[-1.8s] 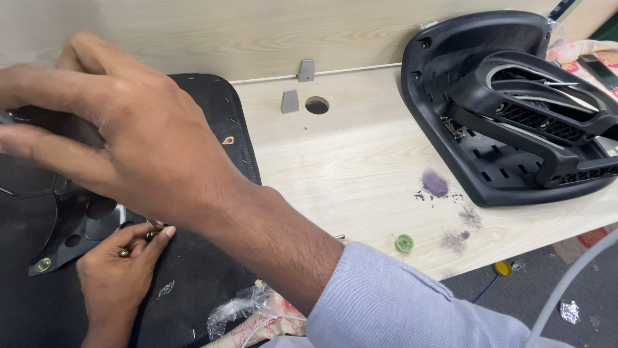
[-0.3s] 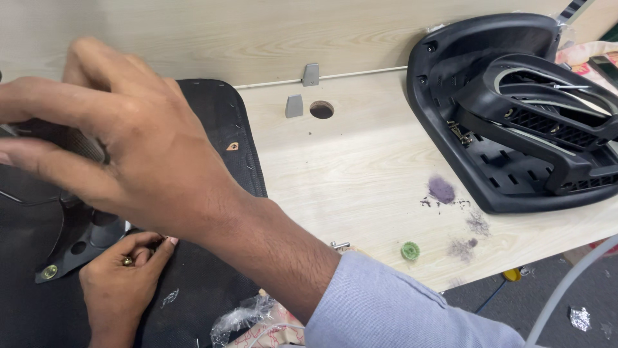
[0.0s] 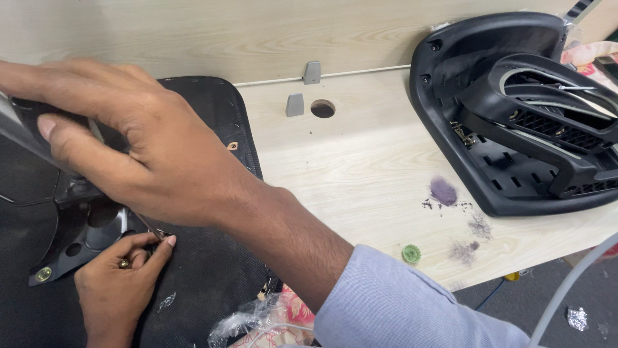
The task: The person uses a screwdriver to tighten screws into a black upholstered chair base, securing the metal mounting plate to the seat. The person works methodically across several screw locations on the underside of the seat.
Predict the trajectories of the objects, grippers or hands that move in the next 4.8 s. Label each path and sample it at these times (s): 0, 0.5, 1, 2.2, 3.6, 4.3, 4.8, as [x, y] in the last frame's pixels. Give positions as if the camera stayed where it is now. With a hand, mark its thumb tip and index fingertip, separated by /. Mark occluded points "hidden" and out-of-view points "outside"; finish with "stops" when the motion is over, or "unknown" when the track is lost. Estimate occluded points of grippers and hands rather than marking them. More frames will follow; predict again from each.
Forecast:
black-handled screwdriver: [101, 137] [100, 152] [78, 162] [80, 168] [77, 189] [62, 181] [104, 141]
left hand: [169, 246]/[158, 243] [170, 245]/[159, 243] [171, 244]/[155, 260] [173, 245]/[152, 265] [166, 242]/[148, 256] [153, 233]/[138, 243] [176, 243]/[163, 241]
right hand: outside outside outside outside outside outside [57, 162]/[43, 131]

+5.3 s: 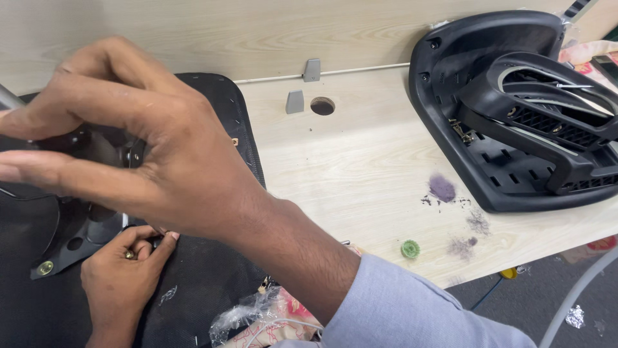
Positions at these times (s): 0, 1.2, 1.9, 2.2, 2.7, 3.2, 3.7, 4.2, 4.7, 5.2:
black-handled screwdriver: [101, 147] [87, 150] [42, 177] [43, 165] [71, 155] [84, 151] [87, 154] [86, 154] [76, 159] [78, 156]
left hand: [172, 239]/[159, 238] [174, 241]/[162, 241] [169, 239]/[152, 262] [173, 241]/[150, 260] [170, 243]/[160, 247] [173, 245]/[159, 242] [173, 245]/[160, 246] [172, 246]/[158, 244] [174, 245]/[161, 247] [172, 241]/[157, 237]
right hand: [50, 170]/[48, 130] [3, 204]/outside outside outside outside [3, 205]/outside [5, 206]/outside [6, 207]/outside [4, 211]/outside [28, 200]/[17, 151]

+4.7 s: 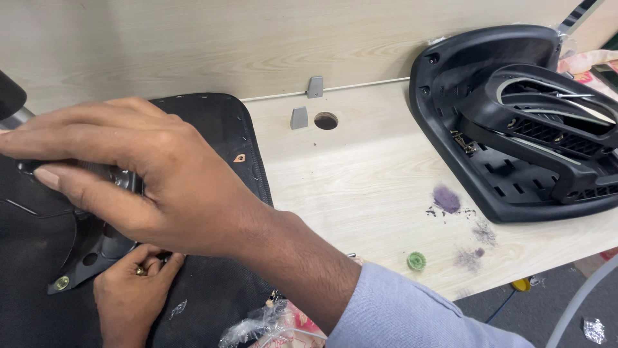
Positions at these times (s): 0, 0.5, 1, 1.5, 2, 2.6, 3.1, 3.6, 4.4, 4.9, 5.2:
black-handled screwdriver: [99, 174] [100, 171] [104, 177] [114, 164] [100, 178] [111, 164] [118, 154] [116, 159] [99, 161] [97, 183] [112, 168]
left hand: [182, 256]/[170, 258] [180, 251]/[166, 248] [181, 254]/[161, 268] [181, 253]/[165, 252] [178, 247]/[158, 266] [179, 251]/[167, 250] [181, 252]/[170, 253] [182, 253]/[172, 250] [180, 250]/[169, 246] [181, 251]/[160, 269] [182, 254]/[170, 251]
right hand: [34, 222]/[27, 175] [55, 212]/[47, 167] [59, 216]/[51, 171] [70, 209]/[57, 164] [54, 223]/[45, 175] [59, 199]/[50, 154] [62, 181]/[55, 140] [92, 177]/[62, 136] [50, 186]/[33, 129] [59, 210]/[39, 151] [58, 201]/[38, 139]

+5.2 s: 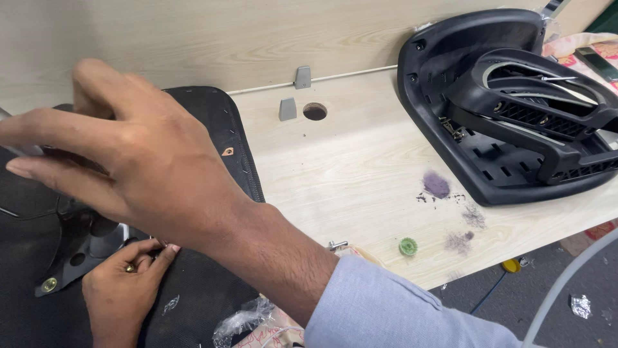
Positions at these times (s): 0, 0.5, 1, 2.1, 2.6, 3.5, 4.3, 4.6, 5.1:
black-handled screwdriver: [85, 162] [89, 174] [86, 168] [101, 151] [100, 165] [102, 150] [102, 159] [69, 147] [24, 154]
left hand: [173, 250]/[160, 247] [170, 250]/[155, 248] [168, 251]/[158, 252] [171, 251]/[161, 250] [172, 248]/[158, 248] [171, 252]/[158, 249] [171, 250]/[157, 251] [170, 249]/[157, 249] [173, 247]/[156, 271]
right hand: [28, 197]/[1, 133] [31, 196]/[5, 135] [32, 193]/[6, 133] [50, 185]/[32, 137] [49, 195]/[27, 155] [55, 179]/[29, 140] [56, 183]/[31, 140] [55, 181]/[28, 135] [27, 201]/[7, 151]

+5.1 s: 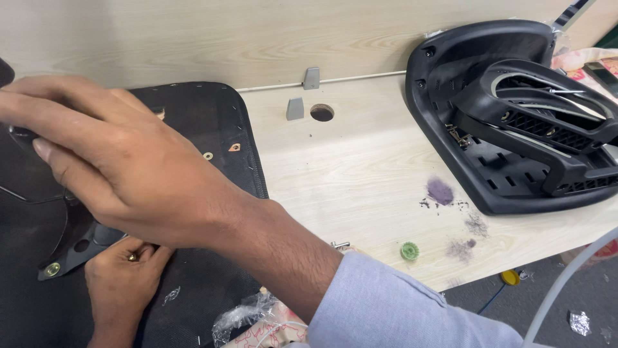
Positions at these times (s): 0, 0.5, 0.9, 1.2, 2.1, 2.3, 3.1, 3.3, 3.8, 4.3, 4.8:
black-handled screwdriver: [34, 140] [91, 147] [101, 145] [82, 162] [35, 177] [63, 158] [108, 125] [104, 137] [96, 161] [110, 153] [82, 129]
brass screw: [131, 257] [131, 259] [129, 259] [129, 259] [132, 257] [133, 257] [90, 222] [107, 213] [143, 193] [172, 177] hidden
left hand: [173, 240]/[155, 263] [172, 244]/[162, 235] [171, 245]/[161, 239] [169, 244]/[160, 247] [156, 242]/[146, 241] [173, 244]/[153, 260] [171, 205]/[105, 191] [143, 156]/[102, 147] [152, 160]/[146, 160] [170, 138]/[116, 124] [118, 114]/[124, 145]
right hand: [34, 186]/[18, 137] [57, 179]/[39, 125] [69, 172]/[50, 128] [31, 183]/[32, 156] [0, 184]/[8, 151] [10, 164]/[9, 143] [34, 88]/[60, 165] outside/[14, 165] [140, 91]/[142, 162] [181, 117]/[142, 152] [1, 130]/[31, 135]

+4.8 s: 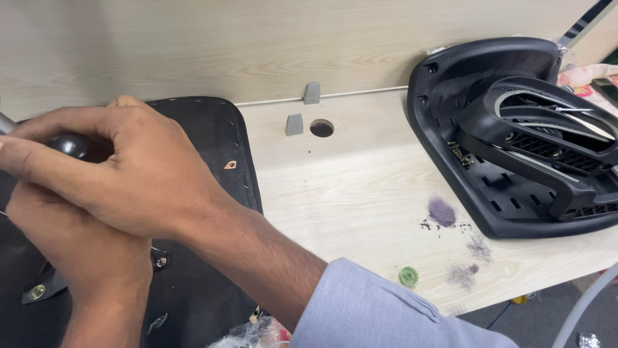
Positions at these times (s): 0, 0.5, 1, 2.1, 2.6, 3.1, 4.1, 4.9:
black-handled screwdriver: [77, 150] [62, 164] [54, 181] [30, 202] [22, 203] [19, 189] [44, 209] [30, 215]
left hand: [114, 135]/[120, 165] [106, 163]/[94, 153] [135, 199]/[112, 180] [160, 265]/[147, 280] [160, 263]/[148, 279] [124, 205]/[108, 220] [121, 205]/[85, 209] [108, 220]/[93, 227]
right hand: outside/[27, 156] [23, 181]/[37, 175] outside/[37, 160] outside/[63, 201] outside/[32, 184] outside/[12, 159] [3, 239]/[37, 182] [12, 247]/[5, 181]

